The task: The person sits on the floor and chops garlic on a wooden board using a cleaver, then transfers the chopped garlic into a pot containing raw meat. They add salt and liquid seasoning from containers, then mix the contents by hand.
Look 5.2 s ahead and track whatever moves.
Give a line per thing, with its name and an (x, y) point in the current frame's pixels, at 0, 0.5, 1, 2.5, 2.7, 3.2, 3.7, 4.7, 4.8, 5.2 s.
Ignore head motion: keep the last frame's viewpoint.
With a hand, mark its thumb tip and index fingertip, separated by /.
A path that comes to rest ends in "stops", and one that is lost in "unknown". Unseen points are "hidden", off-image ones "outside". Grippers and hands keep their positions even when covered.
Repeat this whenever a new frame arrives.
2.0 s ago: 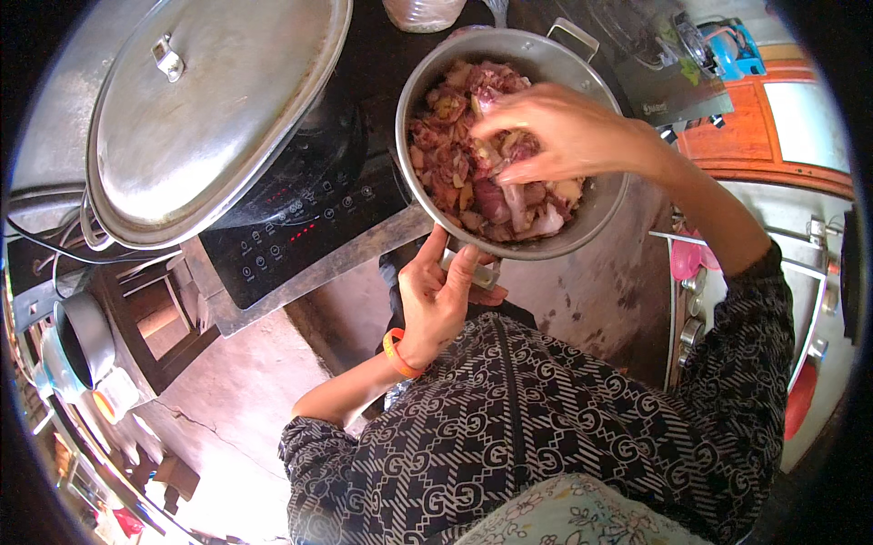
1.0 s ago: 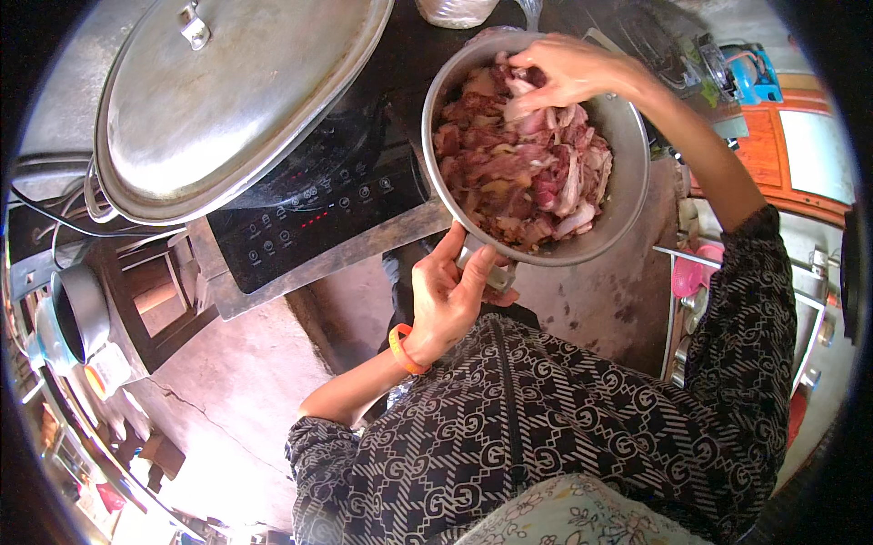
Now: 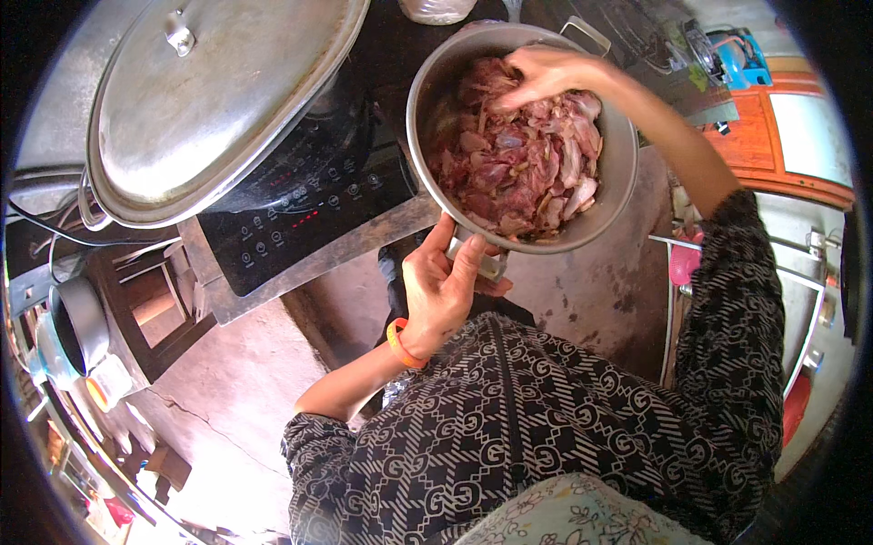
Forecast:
pile of raw meat pieces: (518, 150) (517, 161) (511, 154) (512, 144) (516, 156) (518, 139) (518, 151) (512, 133) (507, 130) (506, 143)
right hand: (513, 110)/(514, 91) (503, 116)/(505, 107) (536, 129)/(515, 166) (529, 96)/(530, 80) (500, 108)/(506, 109) (472, 216)/(465, 204) (542, 125)/(547, 122) (498, 142)/(473, 151) (513, 105)/(492, 112) (484, 116)/(502, 71)

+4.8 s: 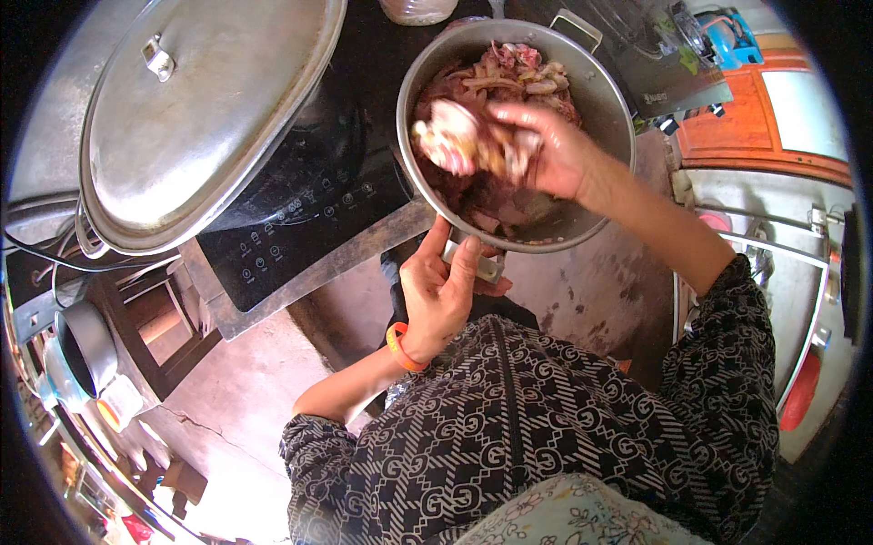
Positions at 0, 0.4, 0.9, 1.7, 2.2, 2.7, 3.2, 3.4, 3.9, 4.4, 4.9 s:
pile of raw meat pieces: (491, 129) (493, 143) (497, 154) (497, 150) (496, 159) (500, 152) (486, 154) (480, 157) (485, 147) (480, 162) (483, 174)
left hand: (475, 237)/(471, 209) (470, 233)/(465, 207) (471, 236)/(466, 209) (463, 237)/(462, 213) (459, 239)/(459, 214) (461, 240)/(460, 213) (464, 239)/(462, 212) (462, 241)/(459, 214) (459, 238)/(460, 213) (423, 240)/(414, 222) (397, 253)/(399, 234)
right hand: (496, 104)/(475, 113) (468, 117)/(484, 69) (513, 159)/(521, 132) (559, 198)/(549, 167) (442, 156)/(433, 133) (509, 114)/(516, 82) (504, 94)/(490, 117) (464, 127)/(458, 87) (537, 162)/(520, 159) (500, 143)/(477, 115) (412, 188)/(415, 156)

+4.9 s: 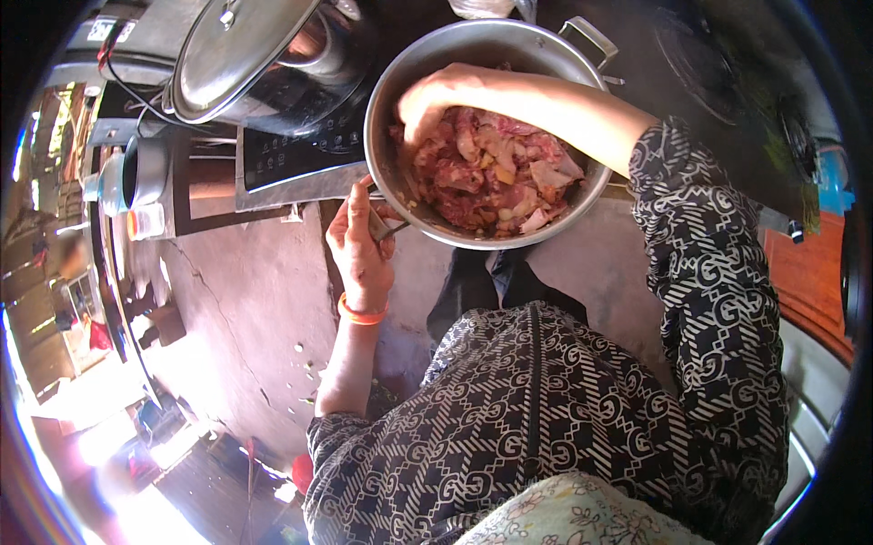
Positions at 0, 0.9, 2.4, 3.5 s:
open aluminium pot with two handles: (488, 135) (493, 122) (565, 141) (573, 134)
pile of raw meat pieces: (491, 166) (523, 147) (567, 155) (585, 140)
left hand: (354, 189)/(376, 181) (389, 153)/(389, 136) (457, 184)/(452, 160) outside
right hand: (413, 150)/(436, 127) (455, 139)/(466, 116) (616, 156)/(598, 140) (534, 144)/(539, 117)

